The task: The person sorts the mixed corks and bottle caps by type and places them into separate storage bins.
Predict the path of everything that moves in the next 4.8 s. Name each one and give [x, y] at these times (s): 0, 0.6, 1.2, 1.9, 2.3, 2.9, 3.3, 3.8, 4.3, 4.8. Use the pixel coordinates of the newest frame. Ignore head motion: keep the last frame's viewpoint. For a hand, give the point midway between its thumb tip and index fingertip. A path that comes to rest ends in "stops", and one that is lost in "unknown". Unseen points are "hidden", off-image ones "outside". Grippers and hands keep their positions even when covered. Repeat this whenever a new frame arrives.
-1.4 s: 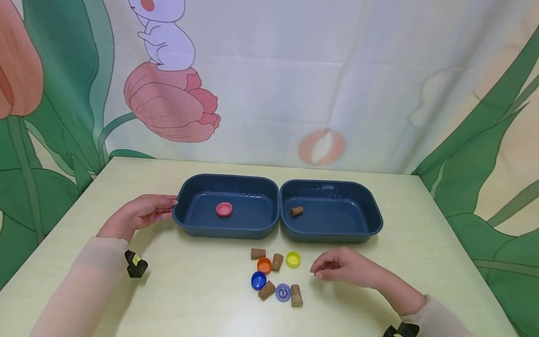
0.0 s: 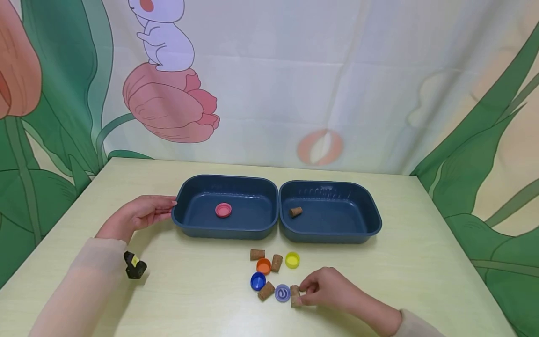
brown cork: [296, 296] [298, 289] [298, 287] [302, 277] [306, 266] [321, 232] [322, 221] [324, 204] [322, 192] [326, 181]
right hand: [290, 285] [291, 279] [292, 279] [298, 270] [301, 261] [313, 230] [314, 218] [315, 204] [315, 190] [317, 180]

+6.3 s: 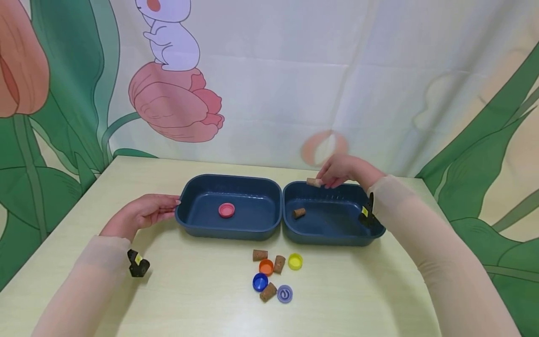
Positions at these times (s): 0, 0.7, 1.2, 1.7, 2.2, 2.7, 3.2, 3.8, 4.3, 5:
brown cork: [314, 182] [307, 194] [304, 198] [304, 201] stops
right hand: [307, 179] [301, 189] [298, 194] [298, 197] [299, 197] [299, 198] [299, 199] [300, 198] [303, 196] [309, 193]

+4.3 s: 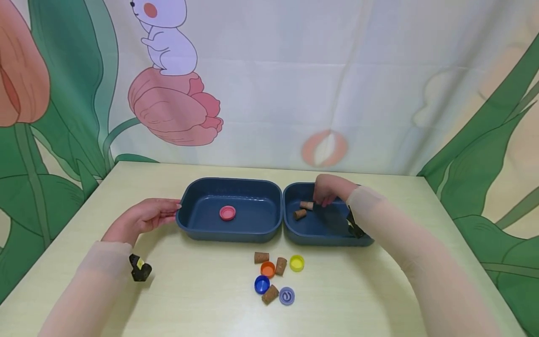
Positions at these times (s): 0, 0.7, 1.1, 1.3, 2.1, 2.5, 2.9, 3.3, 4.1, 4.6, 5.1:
yellow bottle cap: [296, 263] [296, 263] [296, 263] [296, 263] [296, 263] [296, 263] [296, 263] [296, 263] [297, 262] [300, 259] [301, 243]
right hand: [304, 197] [309, 194] [310, 195] [310, 197] [304, 234] [298, 249] [292, 251] [290, 252] [290, 253] [291, 250] [293, 236]

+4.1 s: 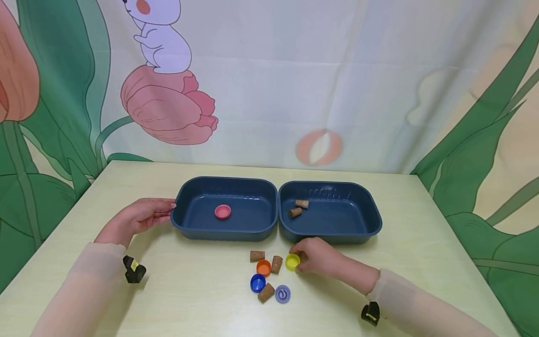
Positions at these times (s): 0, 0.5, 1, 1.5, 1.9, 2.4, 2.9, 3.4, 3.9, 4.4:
yellow bottle cap: [292, 261] [295, 258] [296, 242] [290, 221] [280, 206] [265, 197] [256, 191] [241, 190] [233, 195] [235, 201]
right hand: [285, 252] [286, 249] [288, 235] [283, 218] [273, 204] [260, 194] [251, 188] [239, 187] [231, 192] [233, 199]

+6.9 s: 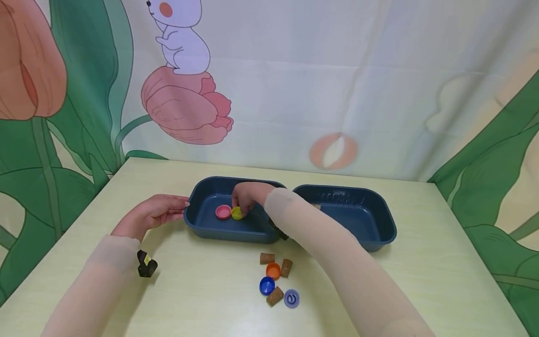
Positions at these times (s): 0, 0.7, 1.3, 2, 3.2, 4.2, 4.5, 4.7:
right hand: [238, 208] [238, 205] [245, 192] [265, 193] [290, 263] [289, 281] stops

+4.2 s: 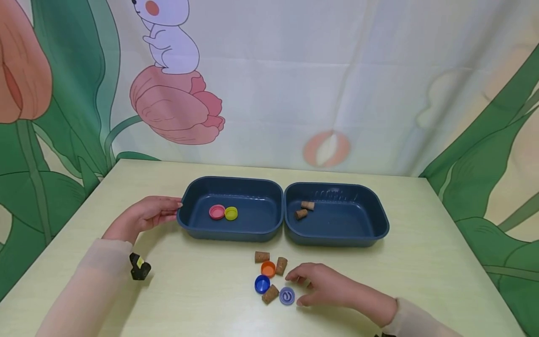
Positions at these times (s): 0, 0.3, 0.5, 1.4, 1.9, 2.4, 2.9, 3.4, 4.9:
lavender bottle cap: [287, 296] [287, 296] [287, 296] [287, 297] [287, 297] [291, 290] [292, 263] [294, 242] [269, 190]
right hand: [283, 279] [283, 281] [282, 281] [281, 284] [281, 285] [284, 278] [285, 255] [288, 237] [264, 188]

